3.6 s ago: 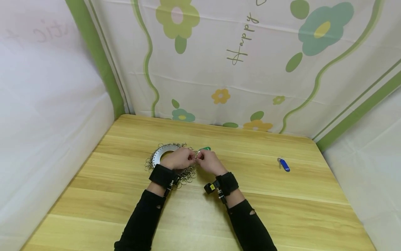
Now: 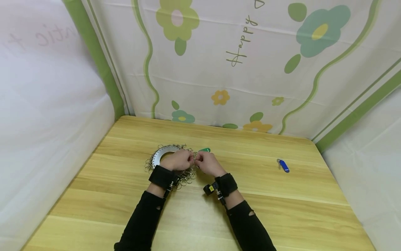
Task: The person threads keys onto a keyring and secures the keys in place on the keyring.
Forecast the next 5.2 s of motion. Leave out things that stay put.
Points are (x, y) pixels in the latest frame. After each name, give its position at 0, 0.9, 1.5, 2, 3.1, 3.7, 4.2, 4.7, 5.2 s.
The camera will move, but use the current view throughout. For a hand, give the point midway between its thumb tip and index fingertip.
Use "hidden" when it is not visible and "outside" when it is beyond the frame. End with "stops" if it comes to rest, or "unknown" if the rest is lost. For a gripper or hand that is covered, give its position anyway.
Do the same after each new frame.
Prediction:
key with black tag: hidden hidden hidden hidden (204, 167) (208, 177) stops
left hand: (191, 165) (192, 167) (191, 166) (193, 168) (189, 167) (184, 167) stops
right hand: (195, 163) (195, 162) (194, 163) (196, 162) (202, 172) (203, 174) (210, 170) (233, 166) (269, 163)

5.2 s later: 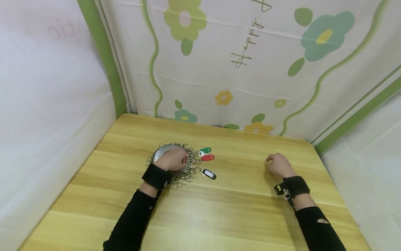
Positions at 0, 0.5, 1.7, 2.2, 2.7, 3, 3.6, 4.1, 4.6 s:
key with blue tag: hidden hidden (280, 166) (277, 165) (275, 166) (276, 170) (276, 171) (271, 169) (264, 164)
left hand: (185, 167) (189, 175) (192, 176) stops
right hand: (270, 164) (283, 170) (280, 167) (276, 168) (274, 169) (274, 169) (279, 169) (279, 166) (272, 161)

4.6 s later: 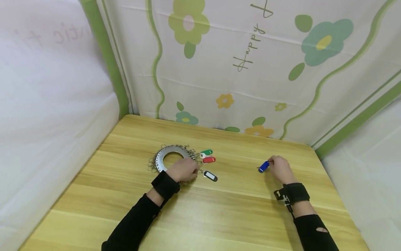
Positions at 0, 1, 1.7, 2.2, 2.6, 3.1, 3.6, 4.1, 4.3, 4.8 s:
key with blue tag: (264, 167) (232, 157) (217, 155) (215, 154) (210, 165) (206, 172) (203, 176) (202, 178) stops
left hand: (194, 176) (193, 173) (193, 174) (190, 171) stops
right hand: (272, 164) (237, 156) (223, 153) (216, 149) (206, 158) (201, 166) (196, 170) (194, 172) stops

